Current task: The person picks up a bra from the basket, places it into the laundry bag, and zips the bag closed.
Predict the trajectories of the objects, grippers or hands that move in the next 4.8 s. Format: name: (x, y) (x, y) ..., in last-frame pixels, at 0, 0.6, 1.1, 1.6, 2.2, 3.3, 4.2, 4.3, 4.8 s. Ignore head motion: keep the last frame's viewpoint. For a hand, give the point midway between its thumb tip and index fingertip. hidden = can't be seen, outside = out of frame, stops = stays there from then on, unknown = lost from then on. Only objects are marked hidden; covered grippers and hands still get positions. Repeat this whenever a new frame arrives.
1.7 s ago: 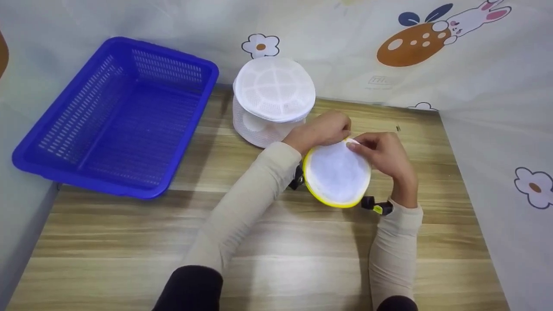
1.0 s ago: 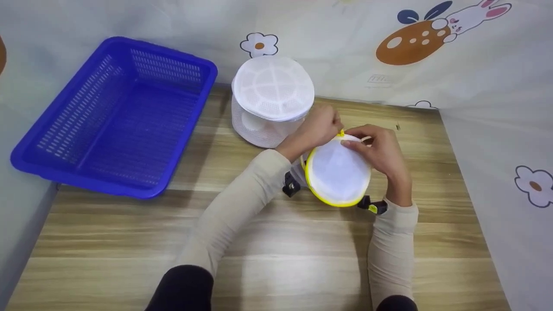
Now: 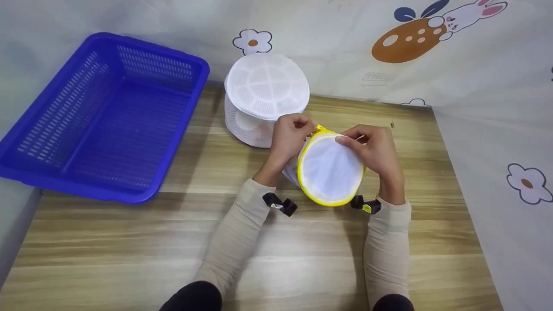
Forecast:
left hand: (312, 128) (310, 131) (312, 137) (312, 137) (312, 138) (303, 136) (308, 135) (307, 136) (301, 135)

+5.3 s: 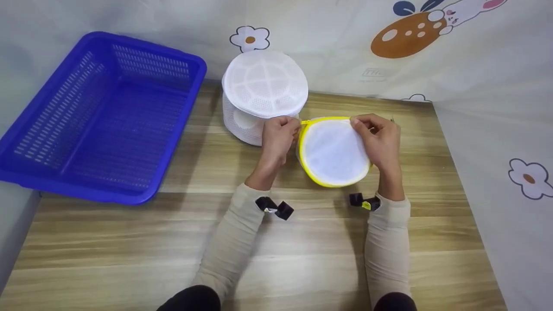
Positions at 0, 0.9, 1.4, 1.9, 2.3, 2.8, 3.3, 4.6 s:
white mesh laundry bag with yellow zipper: (335, 152) (330, 162) (335, 154) (324, 163) (328, 162) (336, 151) (332, 155) (331, 158)
right hand: (350, 123) (336, 129) (352, 123) (337, 132) (340, 131) (357, 125) (332, 125) (337, 125)

